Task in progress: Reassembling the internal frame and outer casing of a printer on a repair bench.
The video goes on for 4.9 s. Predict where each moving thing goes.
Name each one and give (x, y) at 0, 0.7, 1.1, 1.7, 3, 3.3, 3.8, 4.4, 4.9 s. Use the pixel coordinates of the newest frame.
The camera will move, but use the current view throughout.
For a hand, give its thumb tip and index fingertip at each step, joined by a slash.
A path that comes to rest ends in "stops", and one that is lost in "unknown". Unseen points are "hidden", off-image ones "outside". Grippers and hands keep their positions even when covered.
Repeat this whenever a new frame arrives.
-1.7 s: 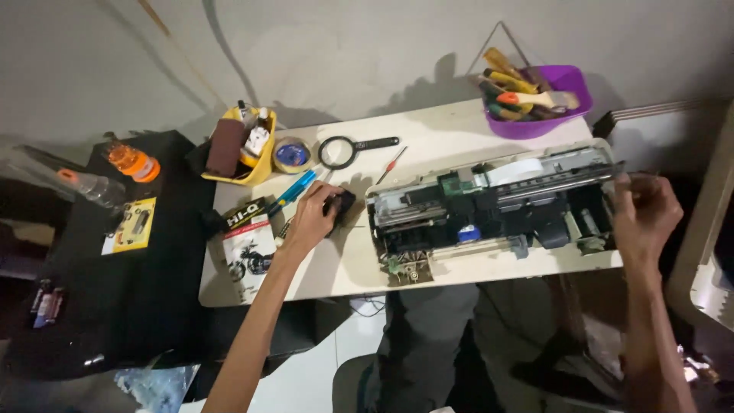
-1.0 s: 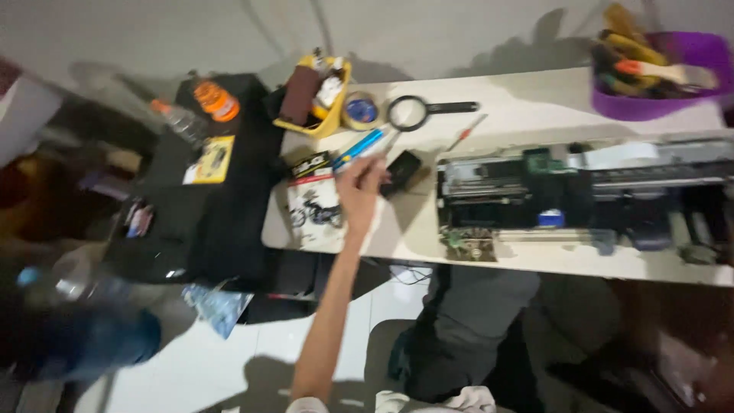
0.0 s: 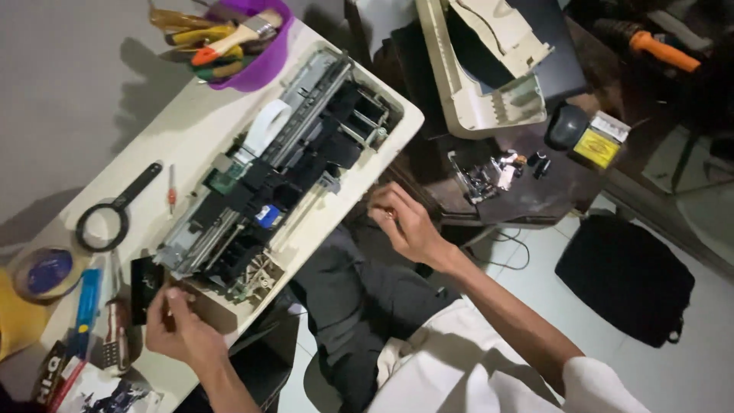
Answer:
left hand: (172, 286)/(178, 282) (154, 278)/(158, 277) (156, 283)/(154, 278) (155, 285)/(152, 279) (350, 269)/(347, 261) stops
right hand: (380, 208)/(376, 209) (492, 190)/(505, 175) (512, 162)/(514, 140) (498, 163)/(502, 153) (493, 195)/(493, 178) (504, 177)/(508, 165) (477, 176)/(485, 171) (475, 200)/(475, 179) (497, 186)/(495, 166)

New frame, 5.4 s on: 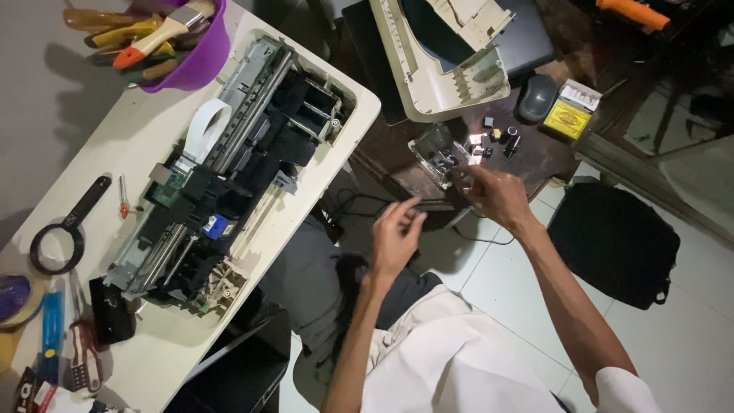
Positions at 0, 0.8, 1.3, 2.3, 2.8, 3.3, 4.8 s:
left hand: (421, 215)/(417, 198) (441, 172)/(439, 170) (442, 173)/(440, 171) (431, 174)/(428, 172) (431, 170)/(429, 164) (431, 191)/(424, 174) (303, 285)/(289, 278)
right hand: (467, 194)/(465, 178) (474, 198)/(456, 178) (470, 199)/(460, 173) (489, 159)/(491, 152) (503, 150)/(510, 168) (449, 179)/(455, 193) (300, 273)/(295, 262)

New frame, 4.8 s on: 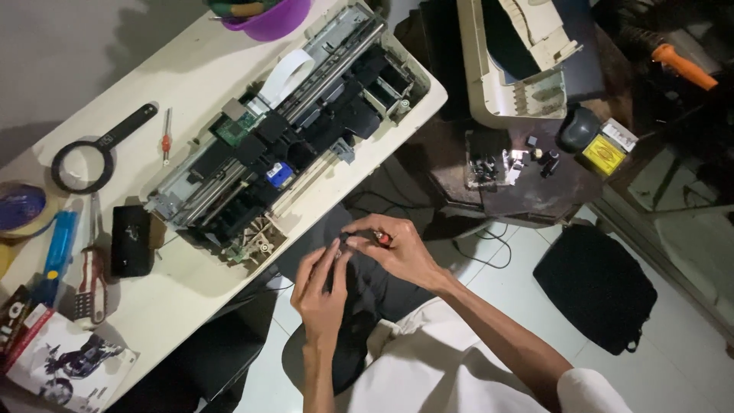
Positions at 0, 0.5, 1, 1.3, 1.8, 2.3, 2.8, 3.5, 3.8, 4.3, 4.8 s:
small red-handled screwdriver: (382, 239) (372, 238) (287, 231) (272, 227) (250, 222) (233, 218) (239, 221) (258, 187) (346, 207) (373, 228) (372, 233)
small black plastic printer part: (344, 240) (330, 241) (240, 235) (210, 230) (223, 225) hidden hidden (221, 191) (312, 206) (340, 230) (342, 234)
left hand: (347, 255)/(338, 244) (181, 310)/(178, 293) (156, 257)/(181, 247) (172, 246)/(190, 246) (175, 246)/(192, 246) (164, 261)/(177, 248) (161, 270)/(172, 242) (157, 259)/(135, 250) (201, 233)/(195, 226) (214, 219)/(217, 221) (217, 218)/(223, 219)
right hand: (350, 241)/(345, 230) (340, 246)/(332, 238) (257, 235)/(232, 230) (232, 216)/(213, 223) (247, 212)/(232, 219) (241, 217)/(222, 214) (246, 222)/(231, 215) (239, 196)/(211, 186) (319, 210)/(308, 199) (353, 238)/(345, 225) (353, 243)/(343, 227)

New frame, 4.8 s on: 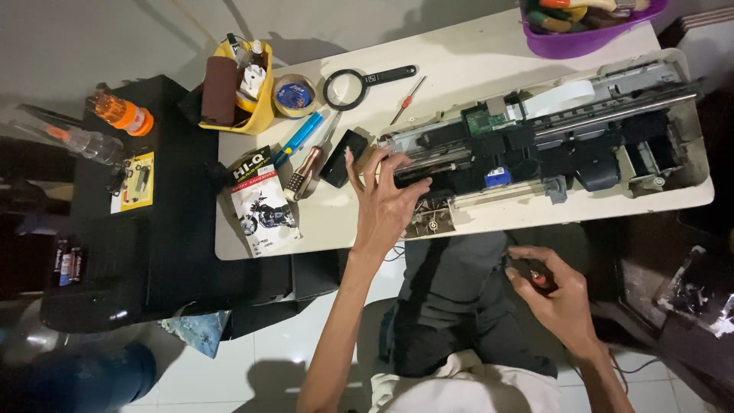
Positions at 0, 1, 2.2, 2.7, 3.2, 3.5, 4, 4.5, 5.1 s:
small red-handled screwdriver: (538, 279) (514, 241) (462, 234) (448, 203) (433, 181) (434, 184) stops
small black plastic printer part: (507, 260) (477, 225) (424, 208) (416, 194) hidden hidden hidden hidden hidden
left hand: (423, 183)/(432, 187) (445, 223)/(445, 216) (418, 209)/(424, 206) (402, 206)/(410, 203) (371, 195)/(382, 209) (368, 195)/(380, 212) (374, 195)/(381, 197) (344, 194)/(347, 182) (360, 195)/(365, 187)
right hand: (513, 275)/(512, 255) (487, 233)/(485, 212) (431, 217)/(421, 202) (436, 202)/(418, 189) (439, 182)/(428, 177) (442, 185)/(426, 182) (435, 187)/(422, 185) stops

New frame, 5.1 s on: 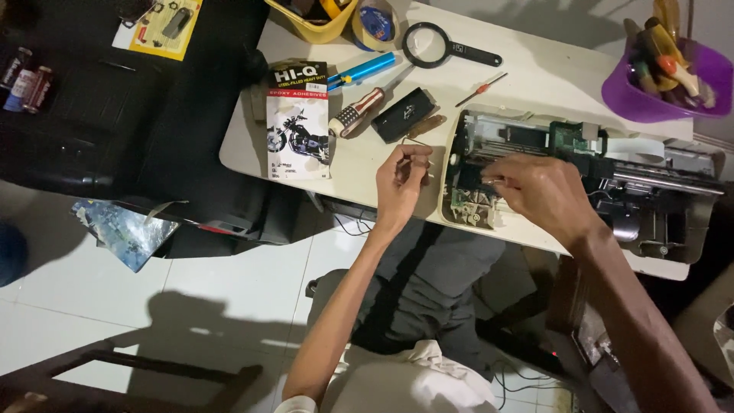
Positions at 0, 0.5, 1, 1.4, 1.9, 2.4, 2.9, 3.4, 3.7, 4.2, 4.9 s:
left hand: (422, 158)/(431, 153) (430, 168)/(439, 158) (427, 167)/(437, 158) (441, 167)/(442, 155) (443, 171)/(445, 154) (448, 172)/(446, 158) (446, 173)/(446, 159) (444, 171)/(444, 158) (445, 171)/(445, 157) (446, 172)/(445, 155) (474, 181)/(476, 174)

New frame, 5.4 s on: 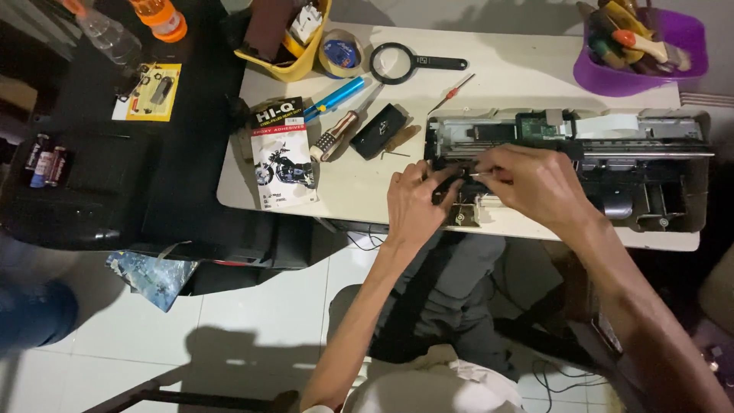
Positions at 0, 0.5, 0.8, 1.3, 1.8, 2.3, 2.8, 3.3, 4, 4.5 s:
small red-handled screwdriver: (482, 173) (476, 175) (475, 179) (474, 181) (443, 173) (412, 165) (381, 158) (381, 158) (381, 158) hidden
small black plastic printer part: (462, 172) (456, 173) (455, 173) (457, 171) (403, 204) (350, 220) (400, 201) (456, 174) (476, 168) (466, 166)
left hand: (460, 181)/(455, 173) (457, 182)/(447, 186) (452, 182)/(451, 177) (450, 187)/(444, 178) (401, 207)/(402, 192) (355, 227)/(349, 214) (401, 206)/(402, 191) (456, 181)/(458, 163) (475, 175)/(473, 135) (445, 160)/(440, 134)
right hand: (484, 179)/(480, 172) (482, 180)/(479, 176) (479, 180)/(475, 176) (477, 183)/(475, 176) (416, 210)/(405, 182) (352, 172)/(352, 169) (421, 259)/(415, 243) (417, 268)/(422, 270) (479, 211)/(477, 197) (490, 177)/(476, 162)

